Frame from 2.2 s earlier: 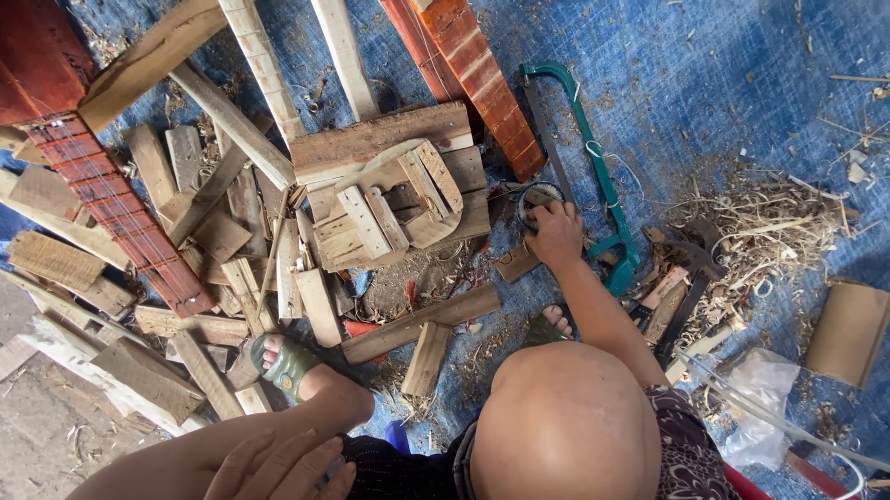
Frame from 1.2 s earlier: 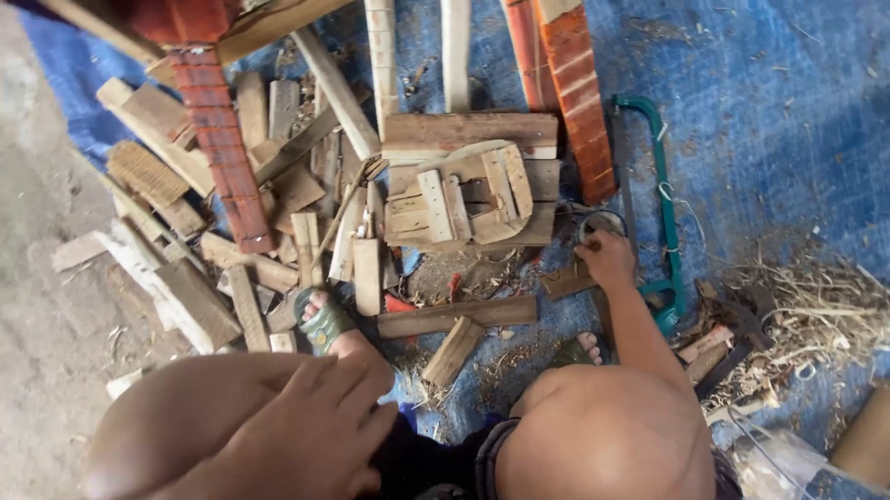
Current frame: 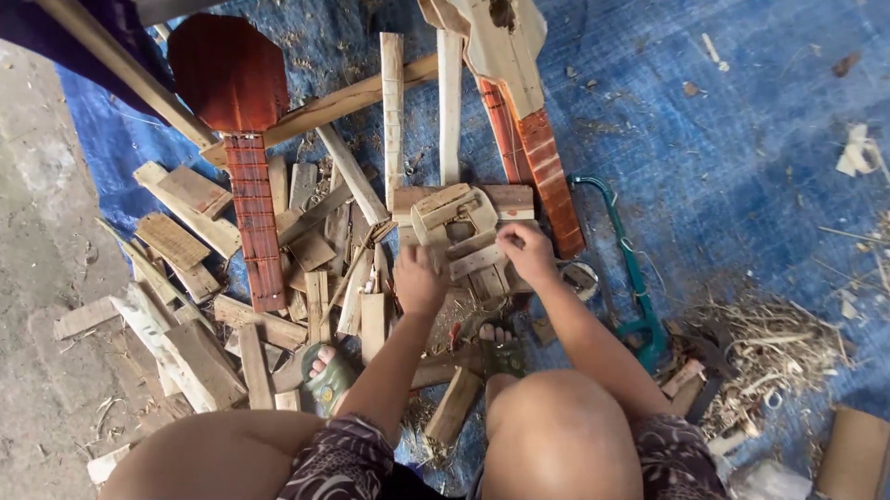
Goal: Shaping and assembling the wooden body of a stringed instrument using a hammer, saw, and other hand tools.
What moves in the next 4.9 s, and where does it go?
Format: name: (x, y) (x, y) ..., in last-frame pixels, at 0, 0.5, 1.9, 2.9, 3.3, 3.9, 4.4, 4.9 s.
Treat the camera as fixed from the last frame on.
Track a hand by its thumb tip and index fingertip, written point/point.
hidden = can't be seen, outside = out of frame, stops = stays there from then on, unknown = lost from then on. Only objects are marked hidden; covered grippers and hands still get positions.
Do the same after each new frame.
small wooden guitar body: (463, 239) (477, 232) (472, 238) (486, 248) (469, 235) (474, 243) stops
claw hammer with wooden handle: (681, 378) (681, 378) (681, 378) (681, 378) (685, 335) (509, 245) (511, 255) (501, 254)
left hand: (446, 259)/(430, 245) (459, 219)/(448, 192) (466, 219)/(462, 212) (468, 223)/(463, 221) (460, 215)/(457, 212) stops
right hand: (499, 243)/(501, 237) (510, 239)/(509, 238) (472, 205)/(473, 203) (679, 388)/(702, 395) (665, 349)/(676, 347) (515, 263)/(519, 260) (511, 271)/(520, 268) (504, 271)/(510, 268)

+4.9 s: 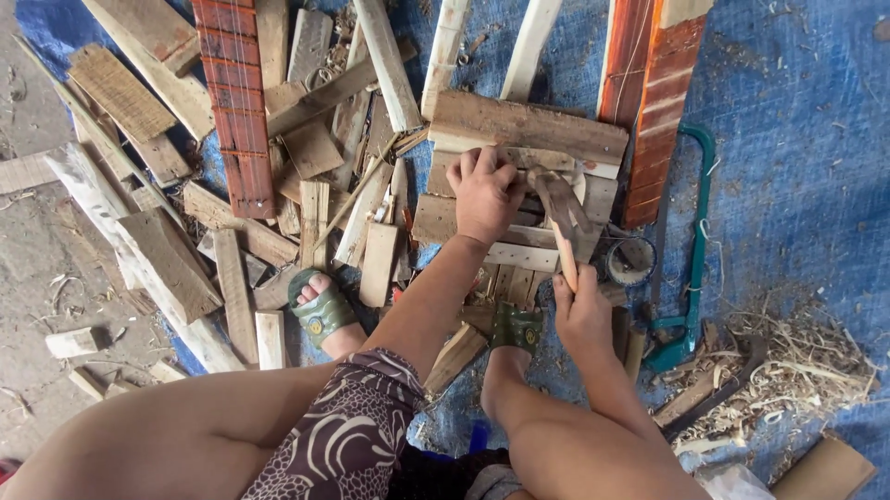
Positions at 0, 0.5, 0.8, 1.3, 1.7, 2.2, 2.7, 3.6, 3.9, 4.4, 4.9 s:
claw hammer with wooden handle: (566, 254) (579, 267) (574, 257) (590, 258) (587, 256) (571, 249) (585, 251) (578, 247) (593, 252) (576, 249) (588, 244)
left hand: (518, 185)/(514, 183) (504, 185)/(505, 170) (506, 186)/(506, 169) (526, 174)/(526, 170) (523, 177)/(522, 177) (523, 175)/(520, 180) (514, 185)/(516, 164) (511, 177)/(515, 163) (512, 183)/(515, 162) (525, 177)/(524, 175) (524, 177)/(524, 177)
right hand: (563, 276)/(568, 269) (567, 286)/(578, 274) (568, 279)/(578, 273) (582, 280)/(582, 278) (577, 274)/(580, 269) (569, 271)/(576, 268) (576, 275)/(578, 271) (572, 265)/(574, 264) (588, 272)/(581, 275) (583, 275)/(569, 275) (592, 270)/(580, 269)

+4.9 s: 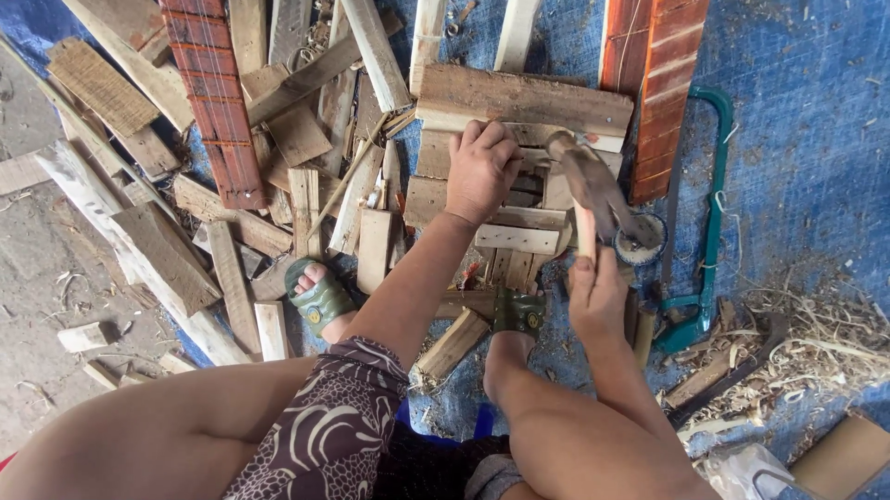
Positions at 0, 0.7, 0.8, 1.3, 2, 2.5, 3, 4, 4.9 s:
small wooden guitar body: (523, 199) (522, 202) (523, 201) (524, 202) (521, 203) (525, 196) (528, 197) (538, 191) (545, 196)
claw hammer with wooden handle: (585, 233) (571, 233) (572, 229) (572, 228) (565, 229) (592, 235) (591, 245) (594, 243) (584, 242)
left hand: (517, 162)/(517, 163) (524, 165)/(516, 163) (525, 164)/(517, 163) (521, 164)/(516, 160) (507, 168)/(509, 152) (510, 168)/(509, 153) (510, 167)/(510, 145) (511, 177)/(496, 153) (508, 159)/(508, 170)
right hand: (589, 261)/(578, 259) (577, 254)/(571, 259) (575, 254)/(571, 258) (573, 253)/(571, 256) (571, 252)/(569, 247) (593, 265)/(599, 241) (593, 271)/(577, 275) (600, 267)/(582, 276) (587, 265)/(582, 265)

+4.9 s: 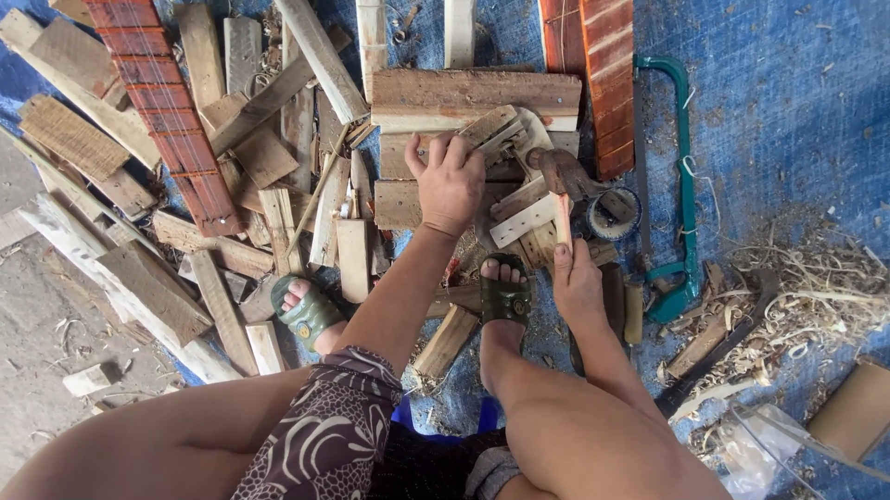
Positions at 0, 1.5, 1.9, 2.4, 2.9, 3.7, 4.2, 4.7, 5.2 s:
claw hammer with wooden handle: (563, 225) (575, 189) (564, 186) (542, 198) (547, 203) (555, 213) (572, 206) (558, 223) (548, 211)
left hand: (475, 152)/(476, 163) (481, 172)/(476, 156) (480, 169)/(476, 155) (483, 171)/(476, 155) (481, 167)/(475, 153) (480, 168)/(473, 161) (479, 172)/(475, 159) (478, 169)/(453, 135) (473, 178)/(458, 145)
right hand: (567, 247)/(565, 248) (578, 218)/(563, 237) (569, 210)/(553, 232) (556, 225)/(564, 234) (557, 234)/(563, 238) (557, 243)/(565, 241) (579, 235)/(577, 241) (566, 251)/(558, 254) (555, 243)/(561, 246)

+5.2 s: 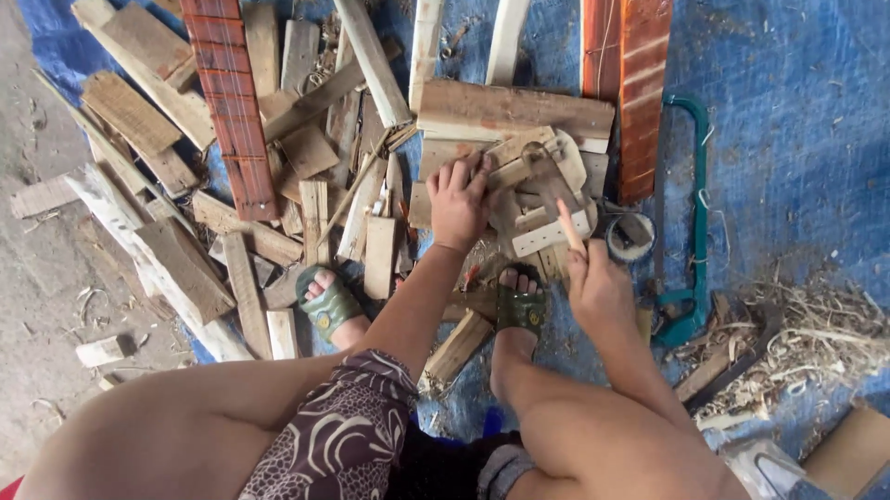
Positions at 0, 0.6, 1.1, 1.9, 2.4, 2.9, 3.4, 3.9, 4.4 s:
claw hammer with wooden handle: (572, 229) (579, 250) (566, 250) (600, 245) (577, 260) (569, 236) (549, 249) (629, 337) hidden
left hand: (500, 196)/(491, 163) (503, 195)/(492, 160) (504, 196)/(493, 164) (503, 195)/(494, 162) (501, 199)/(493, 166) (500, 200)/(492, 173) (461, 257)/(444, 249) (545, 265)/(529, 253) (524, 240)/(522, 238)
right hand: (577, 259)/(581, 264) (583, 267)/(581, 256) (571, 263)/(575, 262) (593, 261)/(592, 249) (579, 271)/(583, 255) (570, 263)/(578, 265) (558, 271)/(557, 271) (629, 317)/(604, 319) (666, 356)/(636, 342)

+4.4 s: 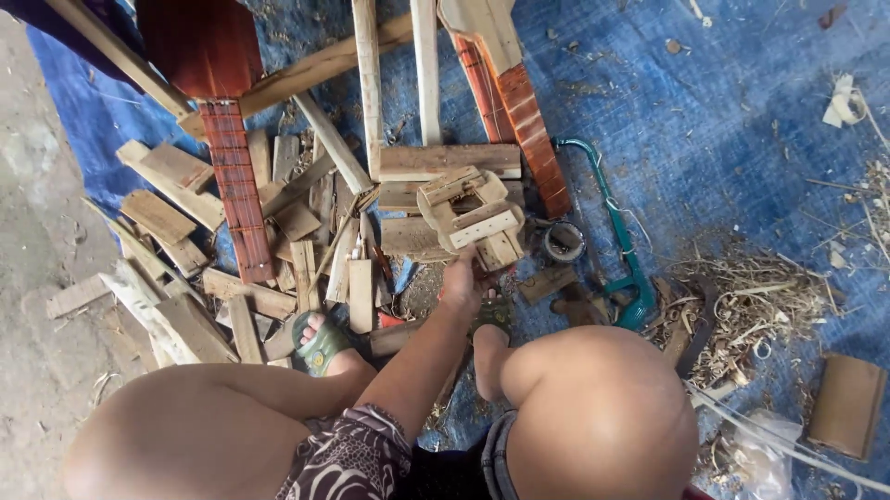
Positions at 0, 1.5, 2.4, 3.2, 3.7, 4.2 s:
small wooden guitar body: (471, 218) (490, 191) (541, 209) (587, 208) (604, 214) (598, 201)
left hand: (472, 244)/(474, 248) (484, 232)/(483, 223) (491, 256)/(492, 241) (505, 204)/(530, 173) (499, 186)/(498, 175) (501, 182)/(492, 176)
right hand: (578, 284)/(561, 286) (551, 272)/(554, 272) (593, 313)/(598, 311) (667, 226)/(637, 210) (662, 264)/(660, 232) (649, 237)/(663, 219)

